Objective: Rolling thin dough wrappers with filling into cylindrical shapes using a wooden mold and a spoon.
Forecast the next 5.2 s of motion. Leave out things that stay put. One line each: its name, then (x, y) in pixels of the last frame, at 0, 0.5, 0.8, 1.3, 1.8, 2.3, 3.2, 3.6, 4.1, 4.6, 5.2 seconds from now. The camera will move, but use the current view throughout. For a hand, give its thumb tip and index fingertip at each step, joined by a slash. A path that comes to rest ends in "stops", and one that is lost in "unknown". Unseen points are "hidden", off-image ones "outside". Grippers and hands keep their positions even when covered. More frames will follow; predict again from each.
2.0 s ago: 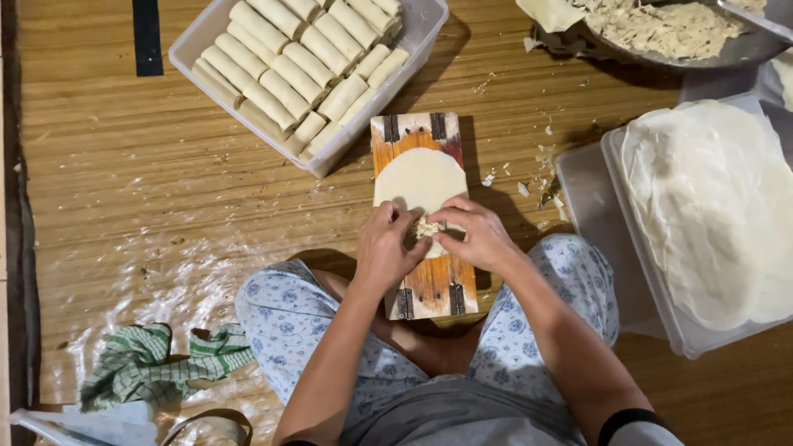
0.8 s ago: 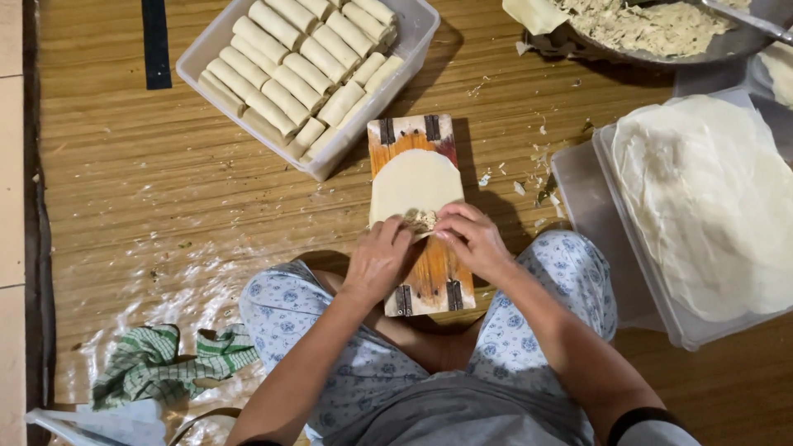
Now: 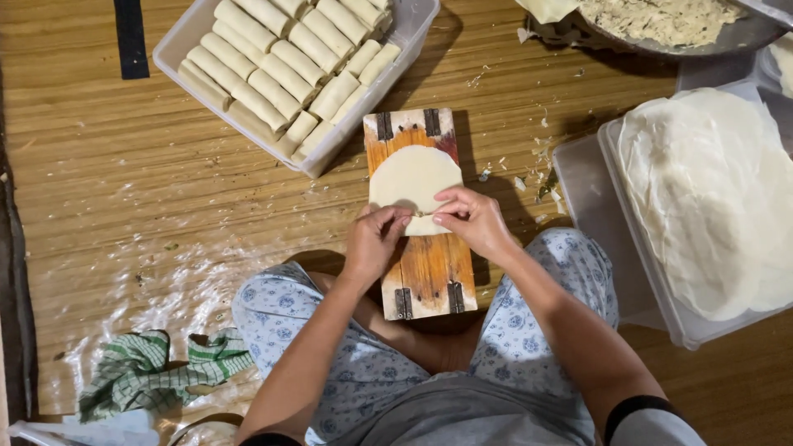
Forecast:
thin dough wrapper: (415, 192) (413, 195) (413, 196) (406, 199) (393, 199) (404, 204) (406, 202) (408, 200) (407, 201) (416, 196) (410, 184)
left hand: (406, 223)/(409, 218) (425, 249)/(426, 215) (444, 262)/(433, 222) (433, 250)/(437, 225) (420, 252)/(425, 217) (420, 252)/(396, 215) (408, 241)/(404, 230) (414, 242)/(406, 237) (426, 246)/(405, 221) (426, 246)/(410, 210) (414, 222)/(412, 215)
right hand: (435, 219)/(433, 200) (436, 224)/(436, 216) (439, 216)/(437, 217) (447, 286)/(455, 249) (427, 292)/(450, 246) (460, 247)/(470, 223) (393, 207)/(398, 186) (407, 204)/(406, 188) (409, 207)/(410, 198) (437, 246)/(435, 228) (427, 222)/(430, 214)

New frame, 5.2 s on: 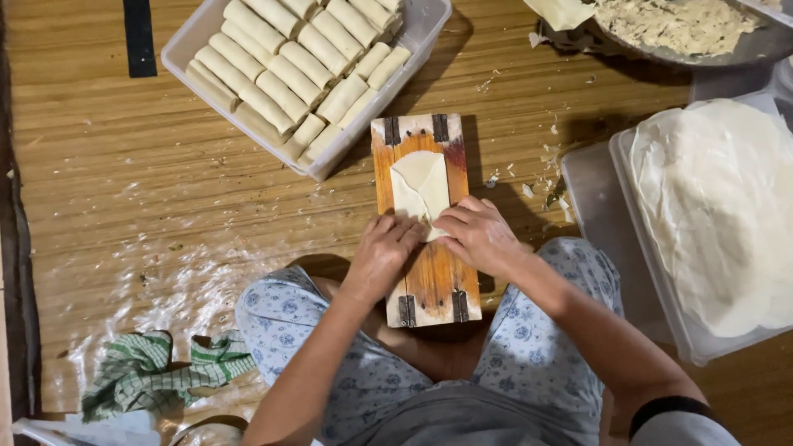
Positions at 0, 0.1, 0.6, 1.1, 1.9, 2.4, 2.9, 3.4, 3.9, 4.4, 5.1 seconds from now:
thin dough wrapper: (420, 198) (420, 196) (419, 184) (418, 175) (427, 152) (419, 164) (416, 223) (412, 224) (417, 260) (421, 268) (216, 38)
left hand: (423, 239)/(421, 232) (416, 232)/(415, 228) (413, 213)/(411, 202) (406, 182)/(403, 169) (410, 151)/(407, 142) (408, 180)/(402, 170) (416, 235)/(384, 177) (406, 238)/(406, 200) (381, 259)/(377, 235) (419, 270)/(413, 259) (225, 30)/(228, 52)
right hand: (437, 238)/(439, 230) (439, 230)/(441, 224) (436, 211)/(439, 199) (438, 182)/(438, 173) (437, 152)/(443, 147) (436, 173)/(443, 161) (415, 260)/(428, 193) (411, 242)/(410, 211) (430, 263)/(413, 252) (445, 281)/(434, 236) (453, 229)/(450, 198)

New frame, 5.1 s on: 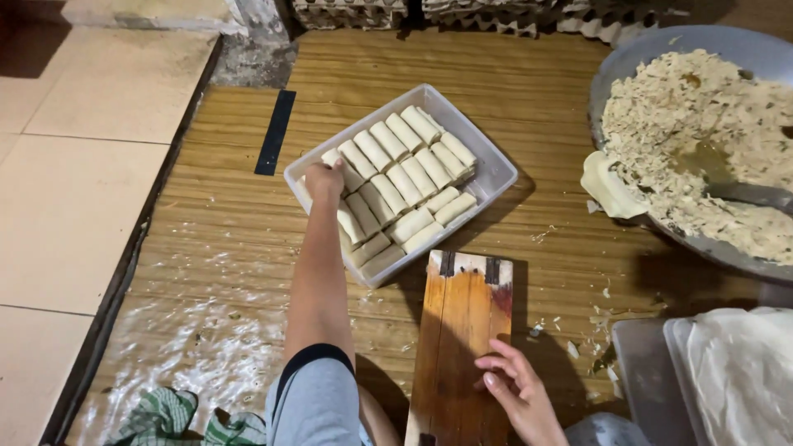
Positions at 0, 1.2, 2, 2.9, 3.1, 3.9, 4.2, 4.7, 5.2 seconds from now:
left hand: (338, 163)/(334, 177) outside/(489, 427) outside/(518, 436) outside/(518, 434) outside/(518, 431) outside/(516, 424) outside/(515, 423) outside/(512, 419) outside/(507, 413)

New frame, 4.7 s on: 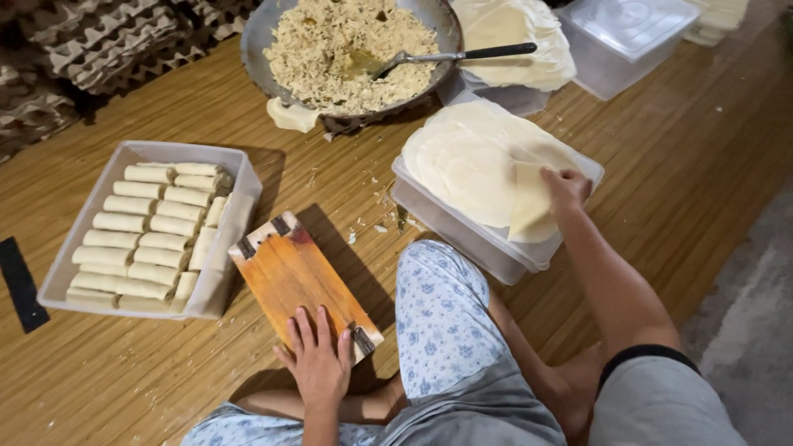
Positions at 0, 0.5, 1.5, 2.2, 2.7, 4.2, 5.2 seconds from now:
thin dough wrapper: (535, 201) (597, 204) (340, 263) (284, 342) (292, 335) (300, 316) (277, 244)
left hand: (345, 332)/(318, 309) (344, 331)/(317, 310) (264, 295)/(305, 292) (248, 355)/(245, 341) (210, 388)/(215, 371) (245, 377)/(232, 368) (205, 286)/(209, 265)
right hand: (546, 173)/(552, 181) (641, 161)/(649, 169) (304, 289)/(300, 274) (294, 331)/(289, 324) (326, 267)/(283, 320) (304, 341)/(307, 319) (261, 240)/(245, 234)

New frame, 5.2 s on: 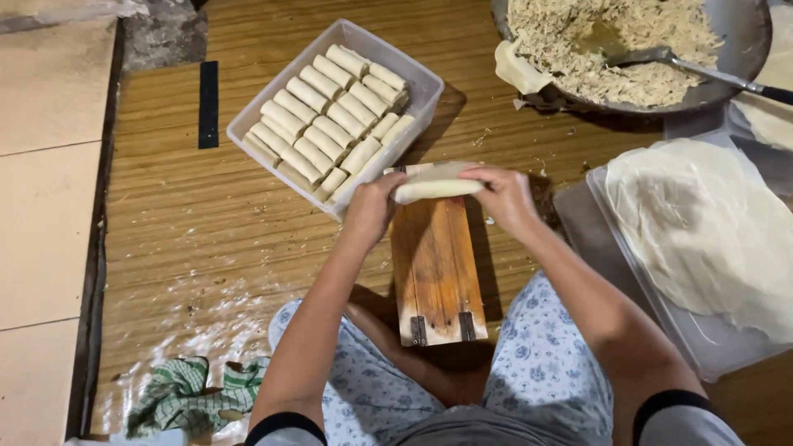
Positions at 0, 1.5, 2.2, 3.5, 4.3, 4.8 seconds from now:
thin dough wrapper: (436, 185) (434, 239) stops
portion of shredded filling: hidden hidden (610, 59) (594, 76) (417, 236) (424, 230)
left hand: (394, 205)/(409, 188) (411, 209)/(404, 199) (401, 200)/(408, 207) (401, 191)/(407, 198) (387, 223)/(384, 218) (416, 238)/(414, 239)
right hand: (469, 191)/(461, 180) (627, 70)/(613, 73) (613, 64)/(612, 70) (593, 70)/(595, 69) (426, 240)/(412, 235) (443, 231)/(437, 221)

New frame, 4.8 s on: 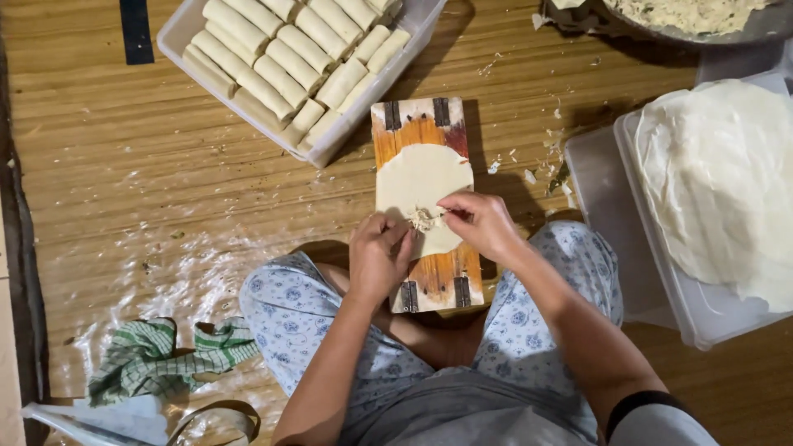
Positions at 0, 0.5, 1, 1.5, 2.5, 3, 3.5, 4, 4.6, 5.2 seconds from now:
portion of shredded filling: (423, 219) (424, 215) (426, 217) (433, 216) (426, 222) (424, 226) (419, 223) (420, 226) (432, 224) (445, 221)
left hand: (414, 234)/(411, 233) (420, 227)/(413, 219) (416, 230)/(416, 223) (423, 230)/(422, 226) (422, 229)/(421, 229) (422, 238)/(413, 214) (413, 236)/(414, 219) (407, 231)/(411, 222) (416, 243)/(418, 217) (444, 227)/(440, 219)
right hand: (446, 219)/(439, 206) (437, 208)/(432, 201) (441, 218)/(437, 211) (451, 212)/(446, 199) (435, 223)/(431, 215) (442, 221)/(437, 219) (435, 227)/(432, 223) (431, 223)/(434, 226) (456, 219)/(445, 202) (459, 227)/(457, 222)

